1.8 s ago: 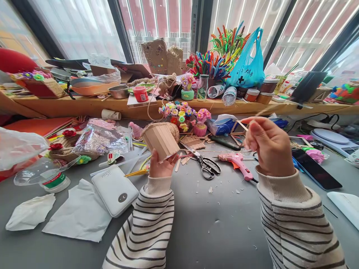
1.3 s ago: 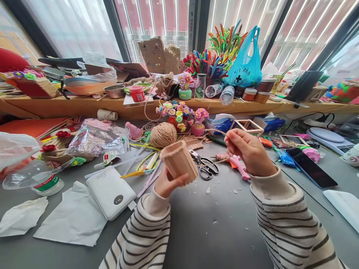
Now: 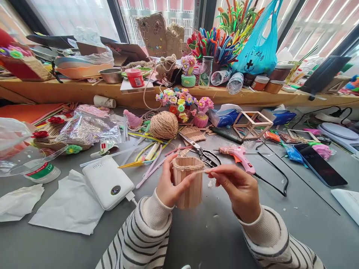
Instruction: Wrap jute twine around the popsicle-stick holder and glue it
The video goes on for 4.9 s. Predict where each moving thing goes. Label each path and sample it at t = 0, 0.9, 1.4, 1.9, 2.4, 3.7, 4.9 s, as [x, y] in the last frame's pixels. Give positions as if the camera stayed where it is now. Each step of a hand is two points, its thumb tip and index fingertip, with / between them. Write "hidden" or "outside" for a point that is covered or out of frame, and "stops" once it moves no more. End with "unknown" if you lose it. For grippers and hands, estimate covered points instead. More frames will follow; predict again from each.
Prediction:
popsicle-stick holder: [188, 183] [187, 184] [188, 184] [186, 187] [187, 188] [187, 200] [183, 204]
jute twine strand: [196, 170] [192, 171] [192, 171] [192, 171] [192, 172] [192, 175] [189, 174]
left hand: [194, 173]/[180, 156] [187, 172]/[180, 156] [183, 167]/[180, 156] [174, 167]/[177, 156] [176, 169]/[179, 157] [168, 164]/[189, 159] [162, 161]/[189, 161]
right hand: [214, 176]/[212, 172] [203, 174]/[202, 175] [202, 175]/[201, 175] [207, 174]/[207, 174] stops

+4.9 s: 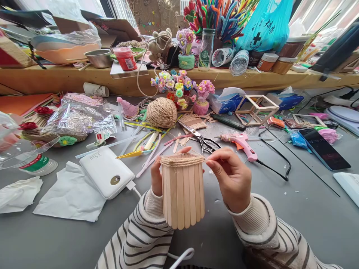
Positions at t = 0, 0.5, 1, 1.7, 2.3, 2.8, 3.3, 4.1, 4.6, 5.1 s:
popsicle-stick holder: [183, 192] [179, 196] [175, 199] [176, 200] [186, 192] [189, 186] [196, 178] [206, 180] [207, 180] [203, 173]
jute twine strand: [189, 162] [186, 166] [183, 169] [183, 169] [192, 164] [193, 172] [198, 185] [194, 187] [196, 187] [197, 179]
left hand: [159, 150]/[189, 149] [156, 154]/[189, 149] [154, 155]/[189, 150] [158, 153]/[194, 149] [165, 152]/[195, 150] [168, 161]/[187, 149] [189, 188]/[187, 150] [210, 210]/[192, 158] [211, 207]/[188, 161] [210, 196]/[186, 148]
right hand: [208, 161]/[208, 163] [205, 164]/[205, 165] [203, 168]/[202, 168] [204, 168]/[201, 165] [208, 160]/[204, 160] [206, 163]/[197, 158] [208, 201]/[196, 154] [218, 202]/[207, 155] [219, 195]/[209, 156] [214, 194]/[206, 150]

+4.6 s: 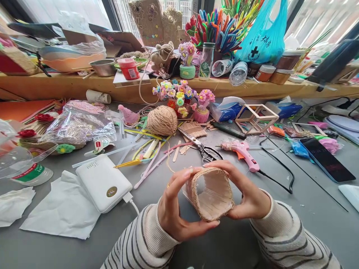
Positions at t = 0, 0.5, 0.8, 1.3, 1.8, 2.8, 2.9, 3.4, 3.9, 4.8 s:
popsicle-stick holder: [209, 194] [204, 186] [204, 181] [201, 178] [200, 186] [197, 182] [197, 182] [195, 177] [193, 174] [189, 169]
jute twine strand: [197, 202] [199, 193] [200, 185] [197, 176] [182, 168] [189, 159] [190, 159] [197, 154] [190, 153] [180, 150]
pink hot glue gun: [241, 150] [241, 150] [241, 150] [241, 150] [241, 150] [241, 150] [241, 150] [241, 150] [239, 148] [269, 143]
left hand: [214, 224]/[190, 175] [212, 211]/[188, 160] [211, 197]/[188, 153] [204, 185]/[181, 151] [170, 158]/[169, 160] [198, 174]/[186, 156] [199, 174]/[186, 158] [191, 168]/[182, 157] unknown
right hand: [221, 209]/[211, 168] [216, 210]/[207, 161] [212, 198]/[205, 159] [204, 185]/[201, 154] [201, 168]/[197, 158] [204, 166]/[199, 161] [203, 168]/[193, 166] [219, 156]/[218, 153] [232, 146]/[235, 139] [261, 149]/[275, 147]

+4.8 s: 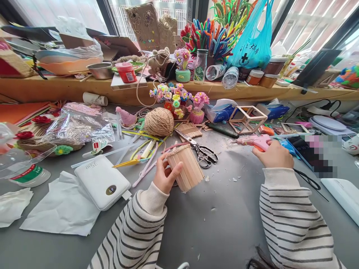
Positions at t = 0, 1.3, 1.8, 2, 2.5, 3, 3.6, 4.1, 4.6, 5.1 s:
popsicle-stick holder: [185, 167] [187, 171] [188, 171] [188, 171] [180, 166] [187, 161] [188, 160] stops
jute twine strand: [177, 149] [179, 156] [180, 156] [180, 156] [174, 158] [184, 147] stops
pink hot glue gun: [259, 142] [221, 153] [221, 153] [221, 153] [223, 151] [230, 146] [231, 145] [230, 148] stops
left hand: [181, 162]/[171, 155] [190, 170]/[174, 159] [190, 169]/[174, 159] [190, 169]/[174, 159] [187, 166]/[161, 151] [202, 158]/[174, 146] [196, 155]/[180, 146] [198, 161]/[181, 149] [196, 160]/[178, 148] [197, 163]/[178, 151]
right hand: [252, 147]/[265, 145] [214, 160]/[225, 153] [214, 161]/[224, 155] [214, 161]/[224, 156] [215, 160]/[224, 160] [221, 155]/[229, 157] [220, 155]/[229, 158] [218, 158]/[230, 157] [217, 157]/[228, 153] [218, 157]/[229, 152]

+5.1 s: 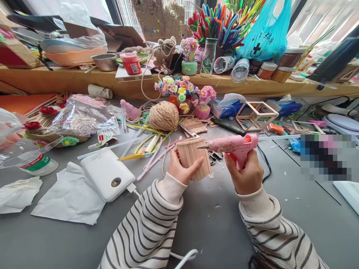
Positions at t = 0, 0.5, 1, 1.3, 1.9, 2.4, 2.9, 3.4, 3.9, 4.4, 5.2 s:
right hand: [225, 154]/[236, 149] [225, 154]/[236, 152] [225, 154]/[238, 145] [225, 154]/[236, 149] [225, 154]/[238, 148] [225, 154]/[239, 148] [226, 154]/[242, 143] stops

